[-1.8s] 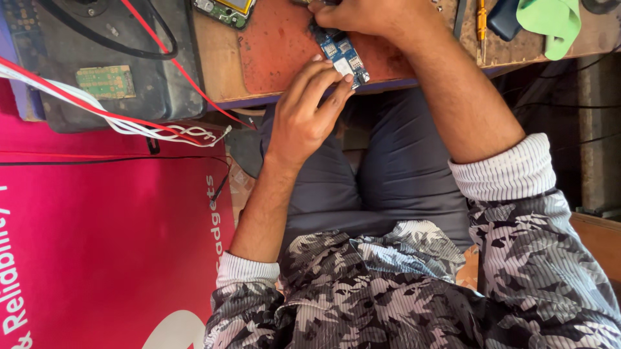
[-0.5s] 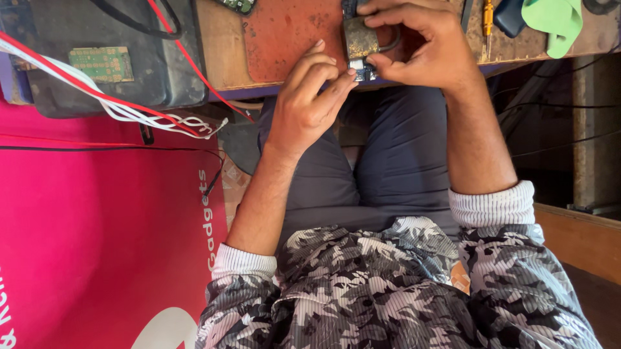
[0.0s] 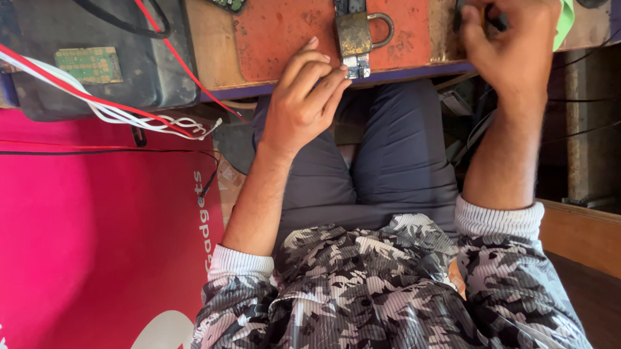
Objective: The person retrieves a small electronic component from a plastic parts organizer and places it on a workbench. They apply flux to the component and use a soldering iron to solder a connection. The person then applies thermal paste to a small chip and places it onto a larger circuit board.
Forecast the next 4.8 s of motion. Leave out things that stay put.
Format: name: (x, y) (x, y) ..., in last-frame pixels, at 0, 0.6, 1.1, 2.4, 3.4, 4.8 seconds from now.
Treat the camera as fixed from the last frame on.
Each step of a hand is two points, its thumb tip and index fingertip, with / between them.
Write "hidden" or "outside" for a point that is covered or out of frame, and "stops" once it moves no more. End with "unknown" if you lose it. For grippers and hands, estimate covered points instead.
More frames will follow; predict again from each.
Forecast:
right hand: (479, 24)/(480, 14) (457, 12)/(466, 0) (435, 44)/(425, 36) (422, 46)/(424, 44) (415, 51)/(410, 40) unknown

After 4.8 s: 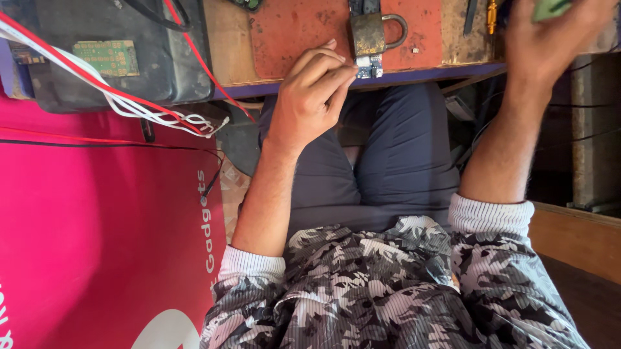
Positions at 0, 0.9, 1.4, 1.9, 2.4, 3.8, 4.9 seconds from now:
left hand: (353, 73)/(354, 69) (349, 72)/(351, 68) (349, 73)/(352, 69) (350, 74)/(350, 70) (350, 72)/(352, 71) (357, 76)/(358, 71) (357, 86)/(361, 79)

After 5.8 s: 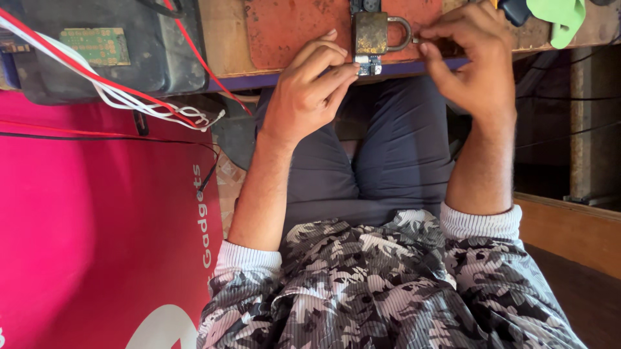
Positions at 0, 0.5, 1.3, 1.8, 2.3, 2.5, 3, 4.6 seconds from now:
tiny metal component: (415, 40) (415, 40) (418, 43) (381, 67) (360, 74) (361, 75) (360, 75) hidden
left hand: (353, 75)/(355, 69) (348, 74)/(354, 69) (346, 73)/(353, 68) (347, 70)/(350, 67) (346, 70)/(349, 66) (346, 71)/(349, 66) (346, 72)/(350, 67) (353, 66)/(348, 28)
right hand: (432, 49)/(428, 38) (433, 48)/(433, 38) (426, 46)/(429, 42) (388, 70)/(394, 65) (366, 80)/(374, 71) (366, 82)/(373, 71) (366, 85)/(373, 71) (391, 52)/(400, 22)

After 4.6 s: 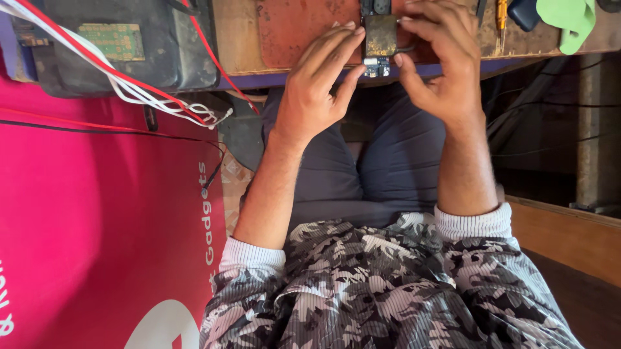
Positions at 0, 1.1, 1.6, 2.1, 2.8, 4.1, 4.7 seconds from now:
brass padlock: (382, 35) (408, 59) stops
hot air rework gun: hidden hidden hidden outside (368, 136) (374, 120) (377, 118)
black tweezers: (481, 12) (481, 12) (481, 12) (481, 12) (481, 12) hidden (532, 37)
right hand: (400, 55)/(410, 25) (419, 134)/(428, 107) (417, 125)/(426, 97) (429, 101)/(439, 70) (497, 44)/(502, 37) (550, 21)/(559, 21) (517, 34)/(523, 42)

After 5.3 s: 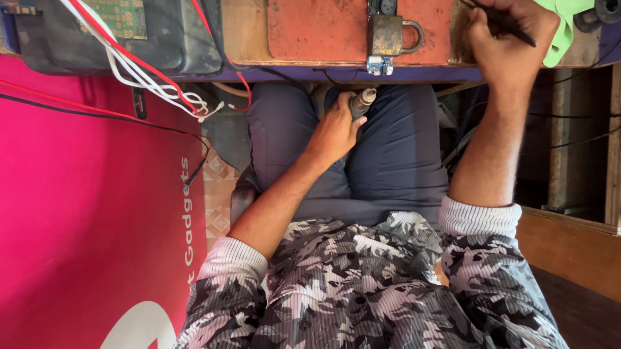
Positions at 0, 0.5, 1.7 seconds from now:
black tweezers: (503, 21) (513, 35) (432, 75)
left hand: (364, 118)/(353, 96) (364, 115)/(351, 94) (364, 107)/(345, 84)
right hand: (479, 12)/outside (490, 12)/(497, 4) (409, 73)/(413, 68)

